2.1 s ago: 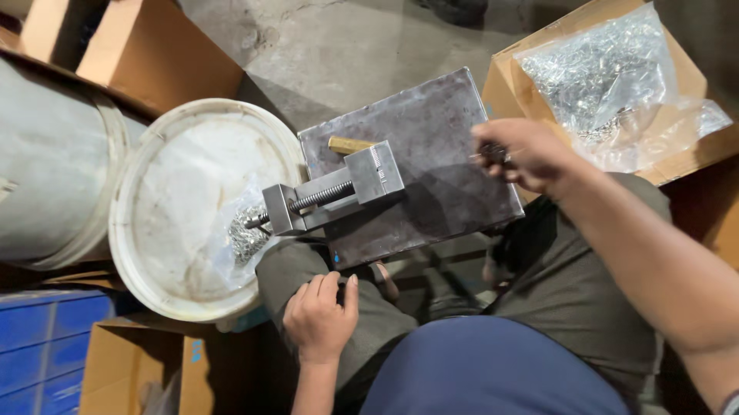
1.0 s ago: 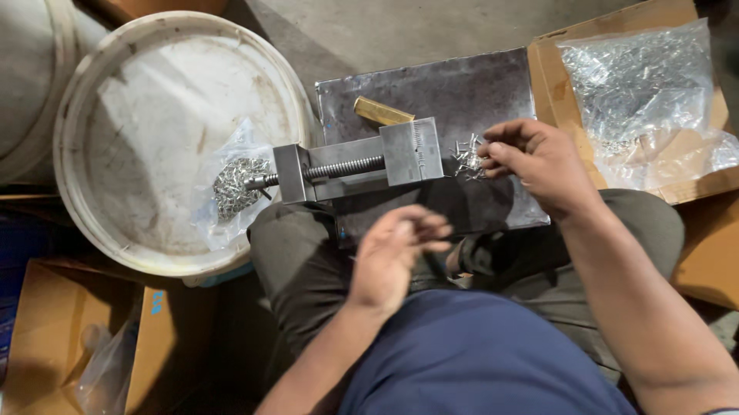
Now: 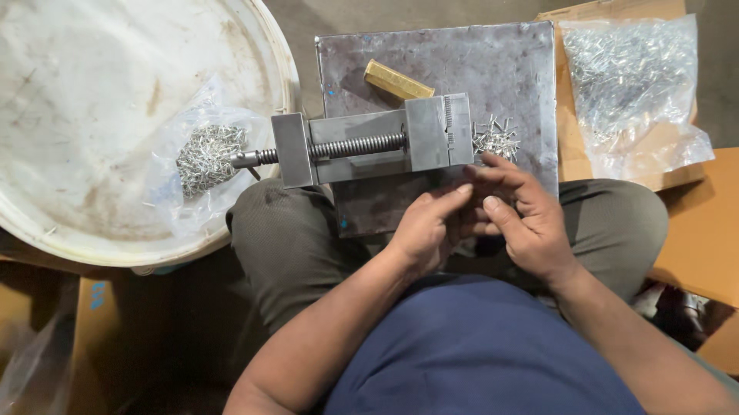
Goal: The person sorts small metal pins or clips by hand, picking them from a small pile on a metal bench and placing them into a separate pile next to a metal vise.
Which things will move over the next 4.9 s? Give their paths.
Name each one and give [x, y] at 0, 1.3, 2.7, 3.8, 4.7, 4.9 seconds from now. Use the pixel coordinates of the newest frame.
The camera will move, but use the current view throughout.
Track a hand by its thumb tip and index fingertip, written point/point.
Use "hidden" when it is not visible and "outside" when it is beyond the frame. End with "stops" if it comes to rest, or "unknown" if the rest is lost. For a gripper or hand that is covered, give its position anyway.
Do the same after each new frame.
single silver pin: hidden hidden [478, 193] [452, 140] hidden hidden
left hand: [464, 187]/[488, 182] [446, 166]/[483, 180] [467, 195]/[477, 203] [433, 168]/[469, 174] [433, 172]/[459, 174] [440, 175]/[465, 174]
right hand: [493, 203]/[481, 174] [459, 142]/[461, 132] [487, 201]/[480, 192] [461, 147]/[463, 136] [502, 148]/[508, 138] [506, 150]/[511, 140]

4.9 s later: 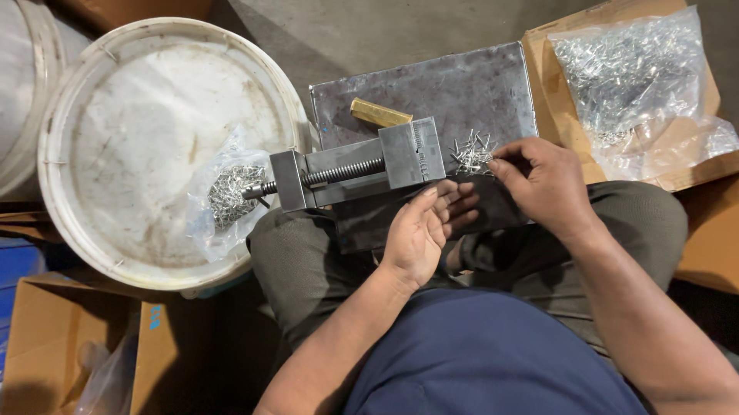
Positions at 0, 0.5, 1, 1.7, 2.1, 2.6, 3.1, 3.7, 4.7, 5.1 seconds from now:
small bunch of silver pins: [490, 166] [449, 236] [431, 241] [426, 235] [423, 235] [419, 236] [419, 231] [426, 240] hidden hidden
single silver pin: hidden hidden hidden [460, 210] [453, 210] [434, 168] [426, 167] hidden hidden hidden
left hand: [432, 191]/[456, 188] [439, 190]/[479, 186] [409, 191]/[459, 197] [433, 197]/[449, 214] [445, 206]/[448, 220] [406, 192]/[431, 201] [396, 185]/[441, 190] [376, 189]/[457, 197] [438, 210]/[448, 216] [436, 214]/[436, 224]
right hand: [494, 162]/[500, 152] [457, 239]/[459, 227] [449, 244]/[447, 230] [476, 206]/[472, 199] [456, 223]/[456, 198] [447, 170]/[449, 162] [436, 170]/[429, 158] [430, 241]/[417, 224] [450, 202]/[451, 200] [456, 215]/[457, 205]

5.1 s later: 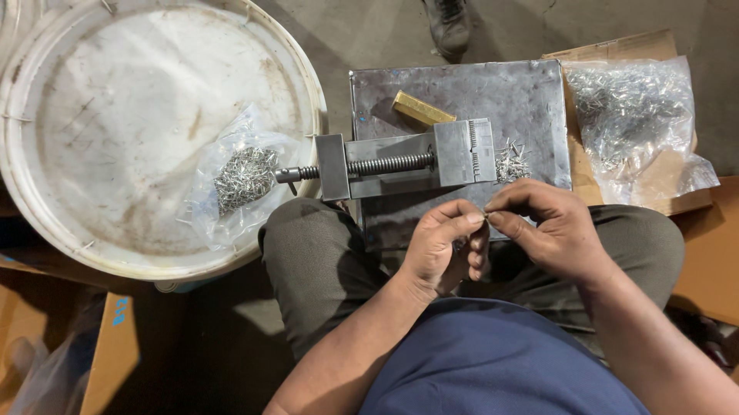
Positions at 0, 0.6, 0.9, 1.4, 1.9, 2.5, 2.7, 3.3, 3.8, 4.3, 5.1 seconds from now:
small bunch of silver pins: hidden [446, 233] [447, 234] [454, 237] [456, 242] [453, 242] [453, 242] [445, 235] [446, 235] [450, 235] [456, 247]
single silver pin: [485, 216] [481, 172] [479, 169] hidden hidden hidden hidden hidden hidden hidden hidden
single silver pin: hidden hidden hidden hidden hidden [481, 211] [498, 192] [482, 172] [481, 172] hidden hidden
left hand: [475, 215]/[474, 226] [429, 185]/[471, 199] [411, 183]/[476, 194] [399, 186]/[482, 197] [390, 195]/[486, 195] [468, 212]/[472, 219] [454, 201]/[472, 211] [424, 187]/[469, 200] [420, 185]/[471, 199] [398, 185]/[477, 198] [390, 195]/[483, 195]
right hand: [495, 218]/[495, 208] [490, 175]/[495, 166] [489, 175]/[487, 165] [477, 247]/[476, 229] [477, 243]/[479, 232] [488, 217]/[494, 211] [503, 195]/[512, 192] [493, 174]/[498, 165] [491, 176]/[495, 166] [488, 235]/[492, 224] [468, 246]/[470, 232]

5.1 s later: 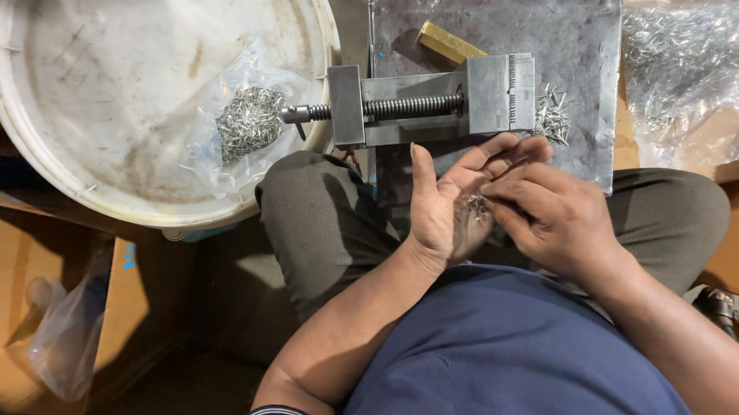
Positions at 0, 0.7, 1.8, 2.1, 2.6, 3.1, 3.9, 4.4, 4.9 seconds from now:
small bunch of silver pins: [476, 205] [470, 206] [466, 201] [464, 200] [458, 197] [467, 196] [466, 198] hidden hidden
single silver pin: hidden [507, 185] [504, 176] [536, 129] [509, 124] hidden hidden hidden hidden
left hand: [405, 144]/[513, 146] [476, 154]/[498, 159] [492, 169]/[494, 186] [469, 151]/[487, 169] [421, 137]/[482, 155] [400, 143]/[499, 151] [436, 136]/[497, 150] [498, 166]/[500, 179] [496, 163]/[500, 171]
right hand: [489, 204]/[493, 189] [520, 187]/[532, 180] [509, 188]/[518, 173] [538, 135]/[546, 132] [518, 134]/[521, 121] [485, 210]/[486, 192] [481, 201]/[490, 188] [516, 173]/[523, 165] [517, 175]/[513, 160]

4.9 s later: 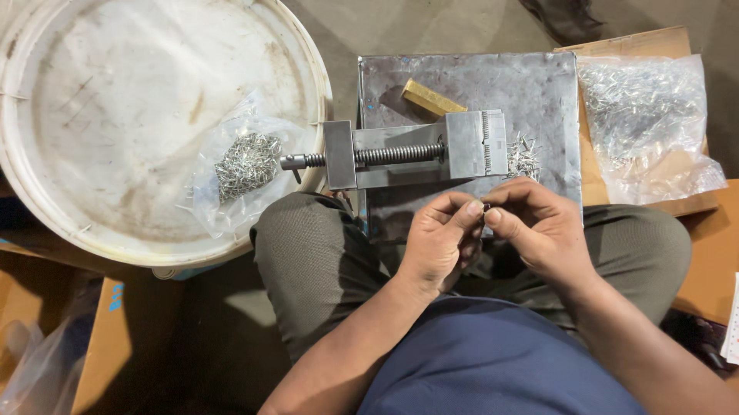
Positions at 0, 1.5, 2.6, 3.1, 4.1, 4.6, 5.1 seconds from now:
single silver pin: [485, 207] [489, 172] hidden hidden hidden hidden hidden
single silver pin: hidden hidden hidden [504, 246] [547, 241] [524, 219] [470, 214]
left hand: [474, 205]/[479, 213] [396, 181]/[467, 192] [384, 186]/[475, 193] [414, 194]/[464, 217] [548, 104]/[544, 119] [528, 216]/[518, 218] [460, 210]/[457, 222]
right hand: [494, 216]/[490, 203] [509, 176]/[512, 162] [468, 265]/[462, 249] [521, 252]/[516, 251] [558, 245]/[554, 246] [530, 218]/[526, 225] [491, 221]/[495, 215]

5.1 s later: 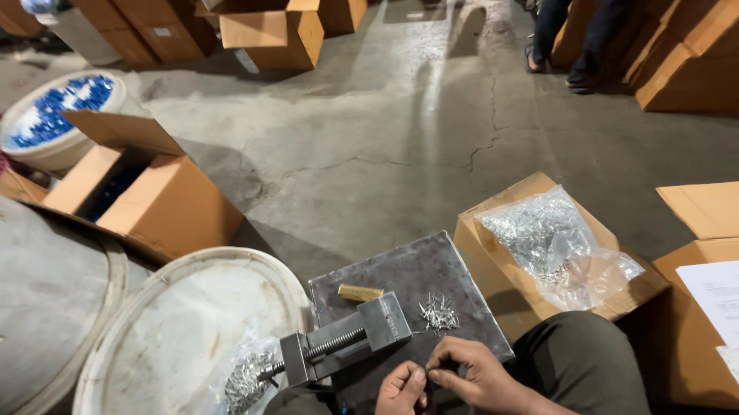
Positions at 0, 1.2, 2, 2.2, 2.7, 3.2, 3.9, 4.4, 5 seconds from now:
single silver pin: [426, 370] [408, 332] hidden hidden hidden hidden hidden hidden hidden
single silver pin: hidden hidden hidden hidden [449, 335] [448, 341] [447, 377] [451, 382] [433, 369]
left hand: [426, 367]/[428, 379] [413, 340]/[352, 312] [410, 340]/[353, 311] [407, 340]/[353, 311] [387, 349]/[359, 331] [428, 377]/[420, 381] [427, 372]/[418, 364] [427, 372]/[419, 358] [430, 381]/[428, 372]
right hand: [433, 374]/[435, 367] [414, 334]/[414, 327] [435, 326]/[431, 316] [463, 327]/[462, 320] [464, 339]/[461, 332] [458, 355]/[455, 342] [461, 392]/[451, 382] [469, 392]/[455, 380] [442, 364]/[439, 365]

